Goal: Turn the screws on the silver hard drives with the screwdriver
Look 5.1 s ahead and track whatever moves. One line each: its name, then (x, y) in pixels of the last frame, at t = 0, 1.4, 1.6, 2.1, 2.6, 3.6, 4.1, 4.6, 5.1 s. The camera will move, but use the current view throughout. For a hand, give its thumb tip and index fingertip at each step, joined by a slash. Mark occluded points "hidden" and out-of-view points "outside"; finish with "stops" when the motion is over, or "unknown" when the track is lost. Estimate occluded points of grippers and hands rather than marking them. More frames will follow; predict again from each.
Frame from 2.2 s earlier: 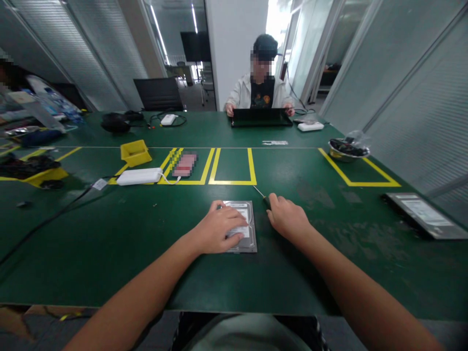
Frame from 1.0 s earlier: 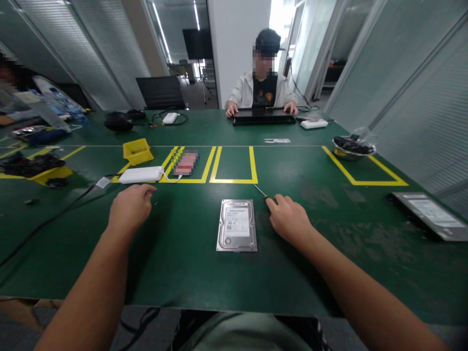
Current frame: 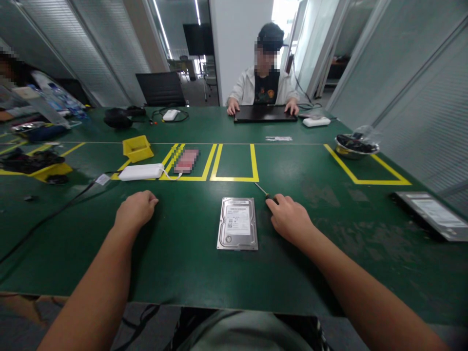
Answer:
small metal screw: hidden (222, 207) (221, 211) (220, 213) (219, 227) (219, 241) hidden hidden hidden
left hand: (158, 200)/(154, 204) (221, 209)/(223, 211) (218, 213)/(219, 212) (217, 214)/(219, 217) (216, 227)/(218, 229) (219, 240)/(219, 245) stops
right hand: (276, 212)/(269, 204) (234, 251)/(228, 236) stops

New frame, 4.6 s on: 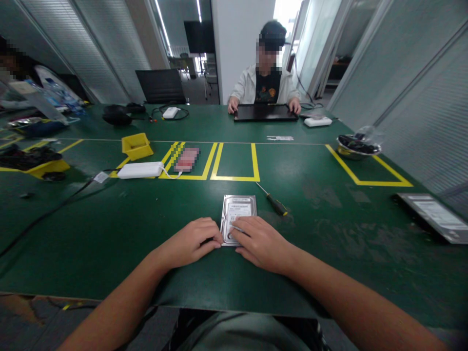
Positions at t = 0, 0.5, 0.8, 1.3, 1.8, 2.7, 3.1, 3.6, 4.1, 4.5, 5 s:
black and yellow screwdriver: (273, 200) (273, 200) (273, 200) (273, 200) (273, 200) (270, 182) (240, 195) (226, 213) (217, 218) stops
right hand: (238, 250)/(230, 235) (238, 251)/(230, 235) (239, 250)/(230, 235) (241, 243)/(236, 228) (279, 205)/(282, 202) (282, 179)/(285, 167) (252, 181)/(247, 166) (227, 213)/(218, 198) (218, 219)/(209, 210) (218, 219)/(210, 210) (224, 218)/(213, 206)

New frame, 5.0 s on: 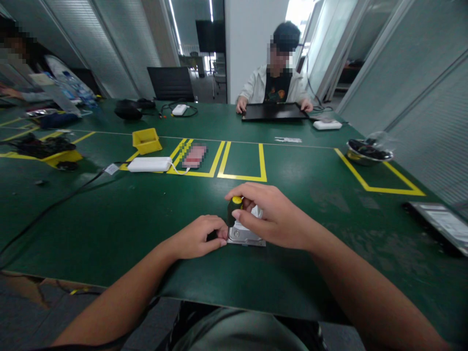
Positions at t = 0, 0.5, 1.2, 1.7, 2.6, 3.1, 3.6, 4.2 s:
black and yellow screwdriver: (233, 213) (235, 216) (230, 222) stops
right hand: (237, 213)/(226, 202) (234, 212)/(227, 207) (232, 222)/(223, 214) (233, 222)/(225, 217) (238, 215)/(223, 212) (229, 218)/(234, 215) (227, 226)/(227, 225) (237, 218)/(221, 214)

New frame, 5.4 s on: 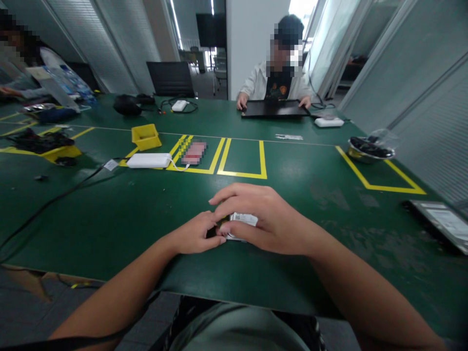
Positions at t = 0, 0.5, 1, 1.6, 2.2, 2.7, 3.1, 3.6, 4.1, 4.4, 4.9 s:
right hand: (230, 223)/(215, 226) (235, 224)/(211, 224) (226, 219)/(215, 213) (225, 221)/(215, 220) (230, 219)/(218, 214) (231, 217)/(215, 212) (225, 218)/(218, 217) (227, 219)/(217, 211) (227, 219)/(220, 216) (228, 220)/(217, 220) (234, 217)/(217, 221)

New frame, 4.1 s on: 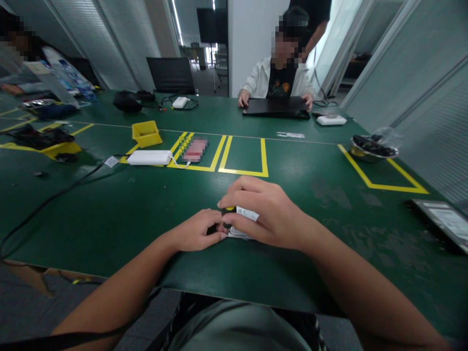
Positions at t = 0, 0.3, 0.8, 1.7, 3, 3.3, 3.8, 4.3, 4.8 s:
right hand: (229, 217)/(222, 213) (231, 217)/(219, 217) (236, 214)/(219, 218) (240, 214)/(216, 212) (236, 215)/(220, 209) (235, 217)/(221, 217) (235, 214)/(223, 217) stops

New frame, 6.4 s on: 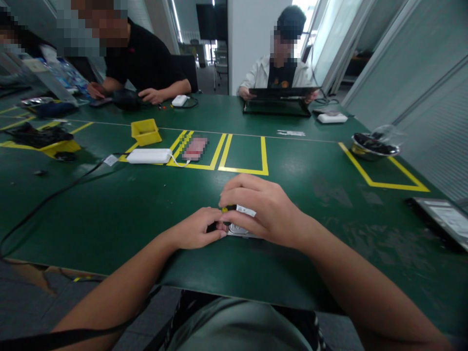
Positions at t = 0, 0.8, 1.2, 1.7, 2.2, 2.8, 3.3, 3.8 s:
black and yellow screwdriver: (225, 214) (229, 211) (229, 209) (279, 176) (291, 190) (289, 182) stops
left hand: (226, 233)/(225, 231) (226, 232)/(225, 232) (227, 235)/(226, 233) (225, 237)/(224, 234) (223, 237)/(221, 232) (218, 226)/(220, 226) (167, 186)/(165, 186) (175, 184)/(167, 186)
right hand: (227, 215)/(220, 211) (225, 213)/(229, 206) (225, 219)/(227, 204) (275, 177)/(286, 169) (290, 194)/(294, 192) (288, 190)/(290, 188) stops

